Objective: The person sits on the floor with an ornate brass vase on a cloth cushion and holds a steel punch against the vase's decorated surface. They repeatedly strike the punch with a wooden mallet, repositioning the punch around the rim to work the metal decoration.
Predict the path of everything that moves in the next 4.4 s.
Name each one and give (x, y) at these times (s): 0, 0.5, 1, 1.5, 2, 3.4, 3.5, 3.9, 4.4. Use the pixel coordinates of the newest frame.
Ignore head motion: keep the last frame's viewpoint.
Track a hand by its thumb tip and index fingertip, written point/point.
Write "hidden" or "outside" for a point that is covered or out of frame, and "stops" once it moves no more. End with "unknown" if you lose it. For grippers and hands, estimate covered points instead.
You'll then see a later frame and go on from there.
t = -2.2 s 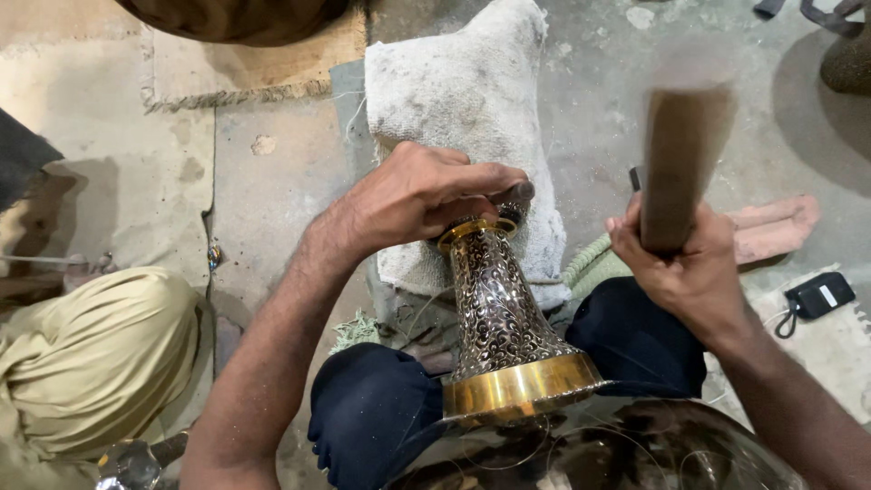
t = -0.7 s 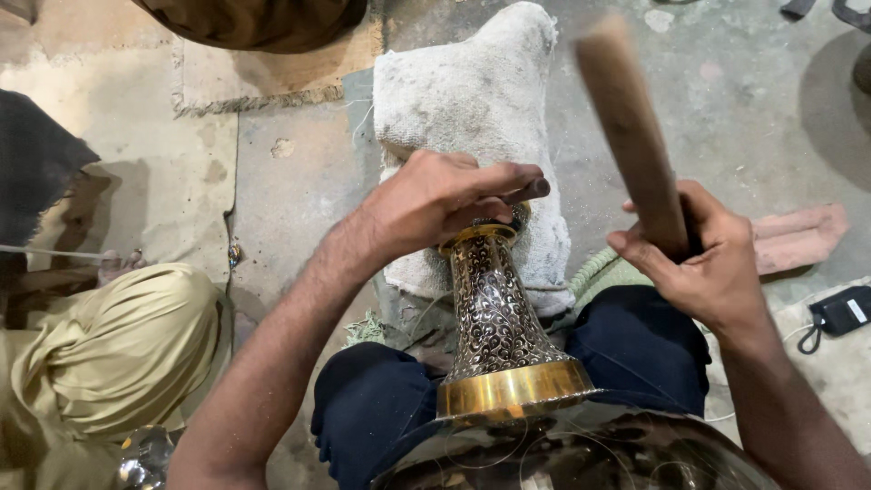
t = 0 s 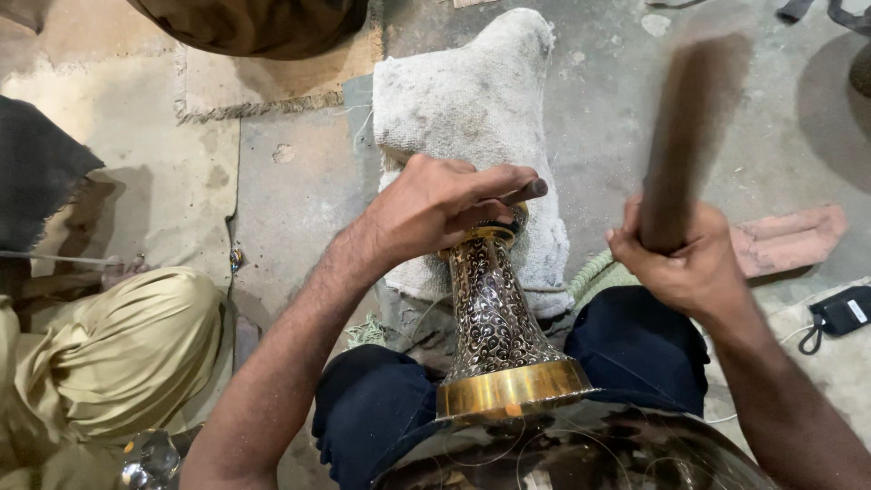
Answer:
wooden mallet stick: (685, 147) (590, 185) (663, 175) (592, 191) (619, 169) (618, 198) (651, 201) (669, 189) (611, 197)
steel punch: (527, 192) (529, 197) (529, 199) (525, 194) (537, 181) (548, 195) stops
left hand: (508, 216)/(533, 177) (505, 218)/(533, 186) (504, 216)/(525, 193) (506, 213)/(522, 193) (515, 203)/(548, 172) (529, 213)/(555, 180) (531, 215)/(552, 182) (535, 215)/(557, 184) (528, 217)/(554, 190)
right hand: (622, 246)/(625, 226) (627, 243)/(625, 222) (626, 236)/(620, 213) (656, 230)/(648, 213) (634, 238)/(634, 213) (622, 235)/(624, 228) (624, 241)/(622, 215) (624, 244)/(624, 235) (623, 231)/(624, 221)

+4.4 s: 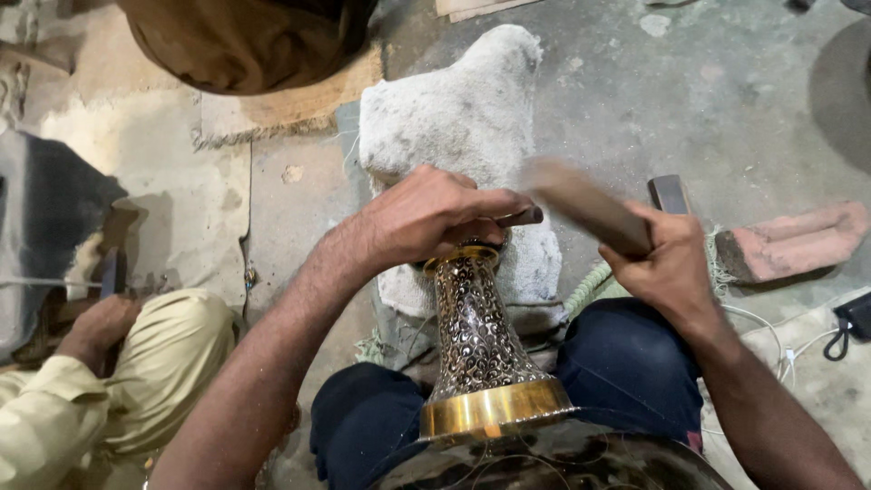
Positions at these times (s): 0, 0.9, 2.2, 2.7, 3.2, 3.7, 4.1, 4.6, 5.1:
wooden mallet stick: (591, 211) (695, 187) (797, 402) (740, 426) (828, 439) (774, 423) (789, 346) (713, 219) (655, 195)
steel punch: (523, 218) (532, 210) hidden hidden hidden hidden (379, 186) (519, 179) (523, 185)
small red-tipped tool: hidden hidden (312, 457) (298, 436) (302, 446) (277, 441) hidden hidden hidden
left hand: (501, 237)/(525, 209) (511, 225)/(539, 202) (276, 481)/(277, 464) (247, 473)/(238, 431) (273, 441)/(283, 407) (218, 440)/(201, 431) (391, 225)/(393, 173) (504, 205)/(532, 161) (501, 204)/(529, 172)
right hand: (604, 244)/(604, 235) (605, 245)/(616, 243) outside/(836, 425) (798, 478)/(777, 438) outside/(842, 424) outside/(802, 443) (782, 311)/(766, 305) (676, 292)/(692, 244) (654, 275)/(676, 204)

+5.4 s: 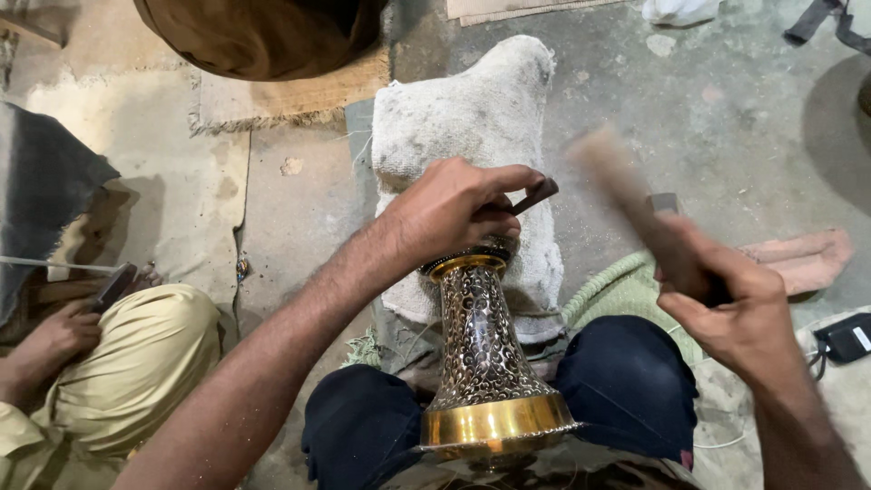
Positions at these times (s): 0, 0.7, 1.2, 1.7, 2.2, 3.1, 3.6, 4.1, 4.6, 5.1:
wooden mallet stick: (651, 220) (671, 196) (648, 211) (619, 217) (654, 197) (699, 171) (694, 245) (661, 278) (602, 263) (646, 283)
steel punch: (535, 197) (521, 194) (510, 197) (500, 198) (488, 198) (446, 189) (539, 255) (541, 263) (524, 257) (528, 260)
left hand: (514, 221)/(538, 184) (511, 223)/(525, 187) (496, 225)/(516, 183) (487, 222)/(506, 182) (479, 224)/(497, 188) (444, 217)/(456, 183) (522, 250)/(552, 247) (519, 255)/(554, 250) (512, 254)/(538, 244) (505, 260)/(535, 250)
right hand: (657, 300)/(669, 223) (673, 272)/(691, 195) (686, 265)/(688, 198) (674, 272)/(660, 215) (667, 257)/(672, 181) (636, 255)/(667, 184) (635, 272)/(659, 278) (619, 261)/(641, 269) (612, 263)/(614, 263) (616, 252)/(618, 261)

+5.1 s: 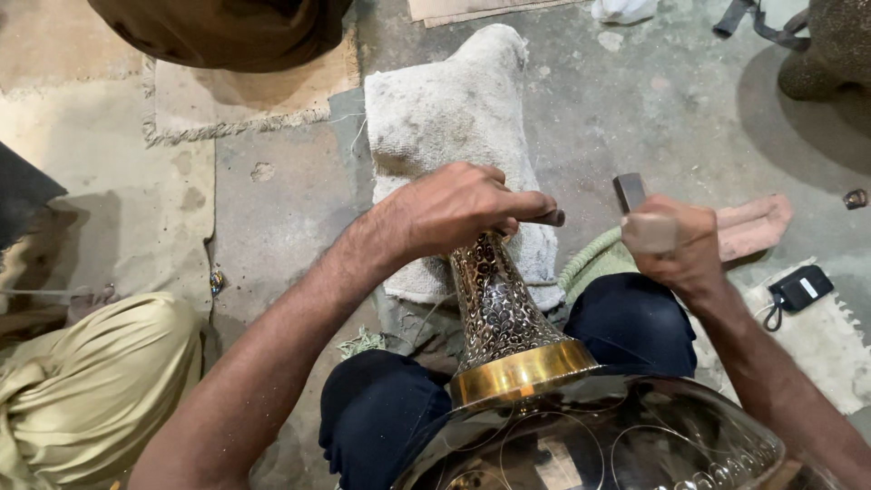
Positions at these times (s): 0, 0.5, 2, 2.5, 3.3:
wooden mallet stick: (651, 233) (660, 238) (602, 197) (639, 149) (554, 182)
steel punch: (544, 218) (535, 217) (434, 160) (476, 189) (476, 196)
left hand: (522, 220)/(550, 207) (511, 226)/(543, 205) (444, 187)/(443, 152) (472, 212)/(482, 176) (470, 214)/(480, 182)
right hand: (619, 207)/(621, 216) (638, 240)/(642, 233) (608, 238)/(630, 219) (610, 236)/(642, 188) (615, 232)/(600, 171)

